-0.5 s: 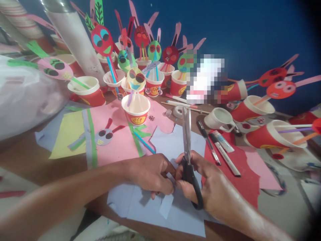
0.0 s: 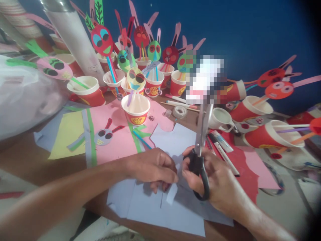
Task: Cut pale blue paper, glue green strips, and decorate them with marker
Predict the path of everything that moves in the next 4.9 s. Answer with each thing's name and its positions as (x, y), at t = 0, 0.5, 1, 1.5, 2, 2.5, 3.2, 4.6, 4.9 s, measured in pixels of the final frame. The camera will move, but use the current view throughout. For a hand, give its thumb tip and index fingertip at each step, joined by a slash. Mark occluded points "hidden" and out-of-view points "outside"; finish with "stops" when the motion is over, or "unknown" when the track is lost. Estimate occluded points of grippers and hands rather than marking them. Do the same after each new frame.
black-handled scissors: (199, 153) (219, 136) (221, 140) (224, 139) (219, 139) (210, 145) (198, 176) (201, 175) (201, 175)
small pale blue paper strip: (173, 190) (184, 156) (181, 155) (181, 152) (175, 152) (163, 147) (160, 143) (159, 146) (160, 147)
left hand: (178, 181)/(171, 184) (197, 162)/(187, 157) (199, 153)/(186, 151) (198, 152)/(189, 158) (188, 159)/(183, 160) (177, 157)/(172, 153) (171, 150)/(168, 148) (171, 156)/(167, 155) (172, 157)/(168, 156)
right hand: (182, 171)/(185, 158) (195, 146)/(199, 139) (195, 149)/(203, 140) (195, 148)/(203, 140) (198, 149)/(199, 140) (226, 167)/(192, 151) (204, 200)/(192, 177) (208, 203)/(197, 186) (206, 202)/(200, 188)

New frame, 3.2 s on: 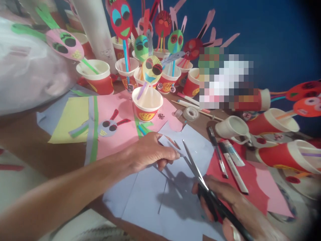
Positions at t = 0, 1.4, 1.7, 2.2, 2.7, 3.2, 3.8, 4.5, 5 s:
black-handled scissors: (205, 187) (207, 186) (207, 186) (221, 172) (218, 171) (220, 168) (213, 165) (204, 184) (203, 184)
small pale blue paper strip: (170, 145) (167, 148) (168, 149) (175, 159) (184, 177) (189, 172) (183, 162) (174, 146) (173, 146)
left hand: (181, 155)/(177, 152) (179, 161)/(175, 160) (181, 163)/(177, 161) (185, 174)/(182, 171) (191, 195)/(194, 193) (191, 189)/(190, 189) (188, 175)/(181, 180) (178, 159)/(170, 163) (178, 158)/(170, 162)
right hand: (210, 217)/(196, 186) (212, 219)/(201, 197) (209, 217)/(204, 199) (224, 204)/(205, 175) (196, 193)/(198, 174) (199, 185)/(201, 171) (209, 189)/(198, 170) (213, 223)/(195, 189) (208, 222)/(201, 206)

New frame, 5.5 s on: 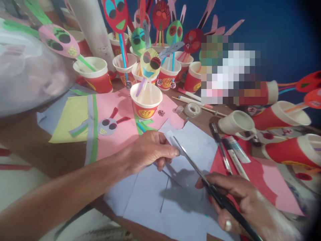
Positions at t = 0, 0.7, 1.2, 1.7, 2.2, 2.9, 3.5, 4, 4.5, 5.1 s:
left hand: (178, 155)/(171, 161) (180, 153)/(173, 160) (181, 152)/(173, 159) (181, 151)/(175, 157) (181, 151)/(174, 156) (181, 154)/(175, 159) (181, 159)/(176, 162) (181, 160)/(176, 165) (180, 159)/(176, 163) (181, 163)/(175, 166)
right hand: (210, 221)/(197, 198) (215, 215)/(193, 190) (211, 214)/(194, 192) (208, 212)/(193, 192) (204, 206)/(195, 191) (206, 210)/(190, 191) (210, 212)/(192, 196) (205, 215)/(190, 192) stops

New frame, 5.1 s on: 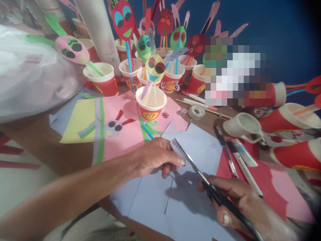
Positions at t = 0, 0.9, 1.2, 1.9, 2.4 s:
black-handled scissors: (207, 183) (212, 163) (219, 156) (221, 159) (217, 160)
small pale blue paper strip: (178, 149) (177, 144) (176, 142) (189, 162) (181, 153)
left hand: (186, 165)/(180, 167) (186, 158)/(178, 161) (187, 153)/(179, 157) (196, 173)/(190, 171) (187, 166)/(182, 166)
right hand: (210, 216)/(196, 194) (216, 179)/(209, 168) (231, 170)/(224, 158) (223, 171)/(216, 168) (228, 172)/(224, 161)

